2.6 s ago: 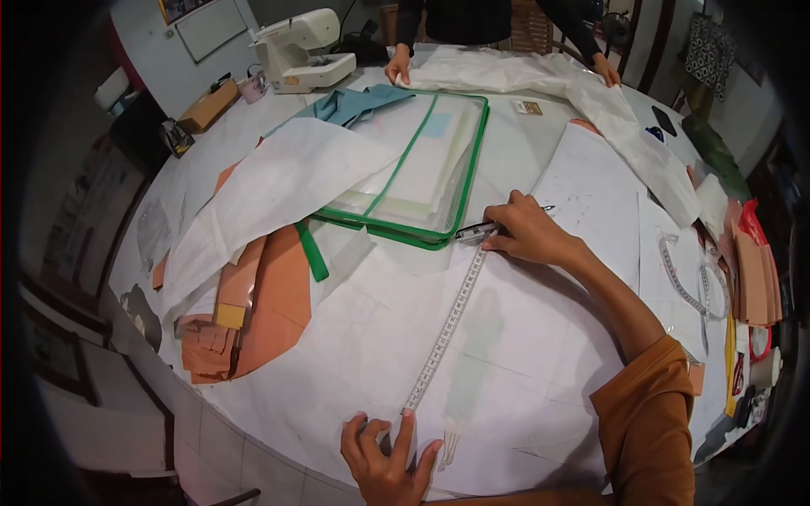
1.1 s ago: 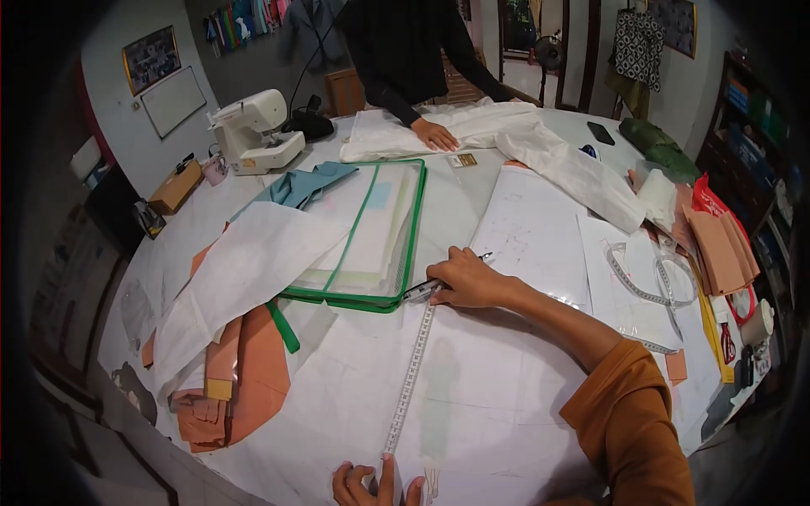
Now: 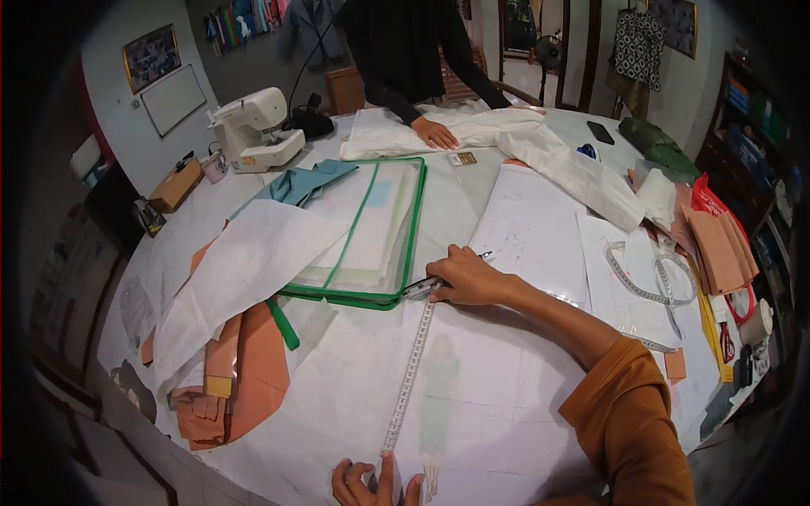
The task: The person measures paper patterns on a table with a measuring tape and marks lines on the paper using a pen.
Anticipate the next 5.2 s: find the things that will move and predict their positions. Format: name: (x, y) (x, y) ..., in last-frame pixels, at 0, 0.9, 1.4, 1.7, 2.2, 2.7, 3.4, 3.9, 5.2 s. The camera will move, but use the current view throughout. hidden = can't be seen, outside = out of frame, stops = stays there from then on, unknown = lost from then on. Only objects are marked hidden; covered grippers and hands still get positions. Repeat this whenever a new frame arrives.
white measuring tape: (423, 333) (422, 333) (423, 331) (422, 331) (422, 331) (423, 333) (423, 332) (423, 332) (458, 284)

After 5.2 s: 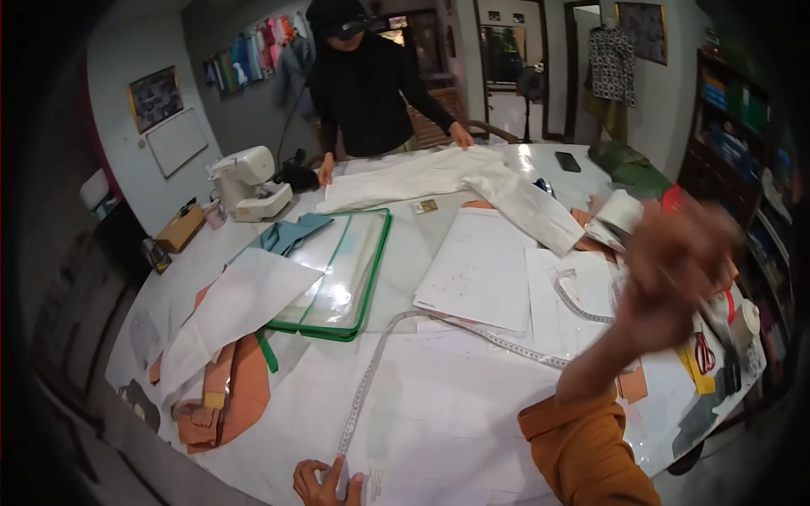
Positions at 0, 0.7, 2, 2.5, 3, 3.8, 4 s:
black and clear pen: hidden (744, 437) hidden hidden (751, 369) (752, 386) (752, 397)
white measuring tape: (397, 319) (418, 314) hidden hidden (412, 314) (405, 314) (403, 315)

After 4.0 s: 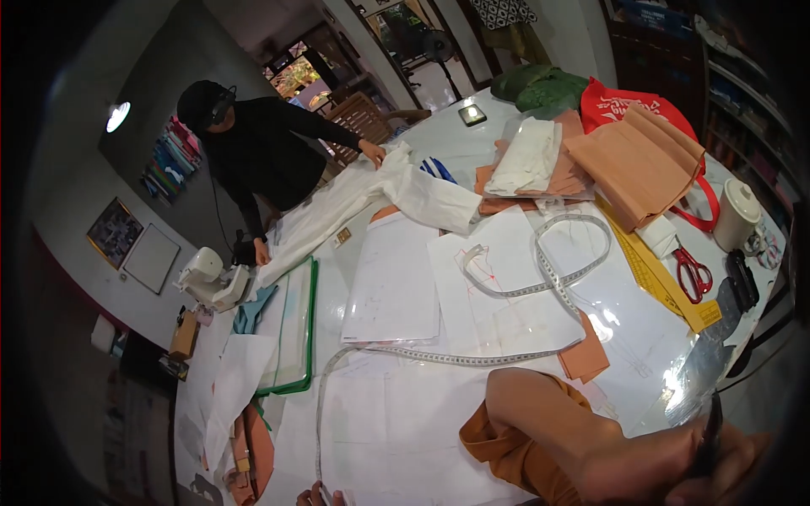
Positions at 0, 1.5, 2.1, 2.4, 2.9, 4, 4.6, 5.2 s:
black and clear pen: (709, 443) hidden outside outside outside outside outside outside
white measuring tape: (342, 352) (365, 348) stops

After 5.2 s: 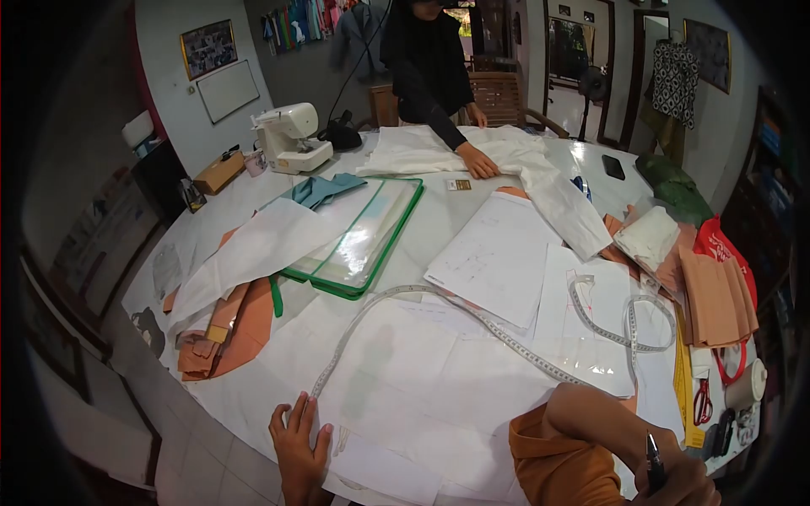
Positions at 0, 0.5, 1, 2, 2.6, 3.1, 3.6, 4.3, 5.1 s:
black and clear pen: (656, 472) (681, 459) (640, 364) (722, 304) (730, 355) (731, 371) (679, 432) (680, 412) hidden

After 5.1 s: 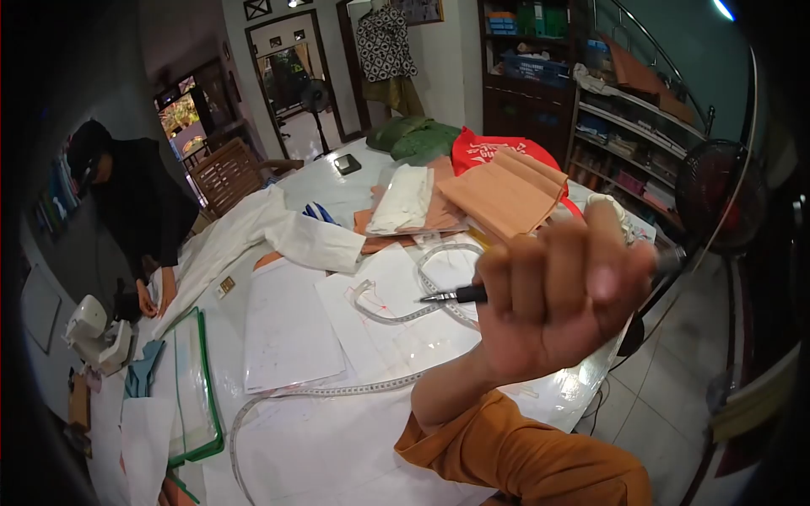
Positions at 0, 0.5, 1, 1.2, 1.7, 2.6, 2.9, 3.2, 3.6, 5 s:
black and clear pen: hidden hidden hidden (604, 198) (620, 219) (465, 349) (328, 497) outside outside outside

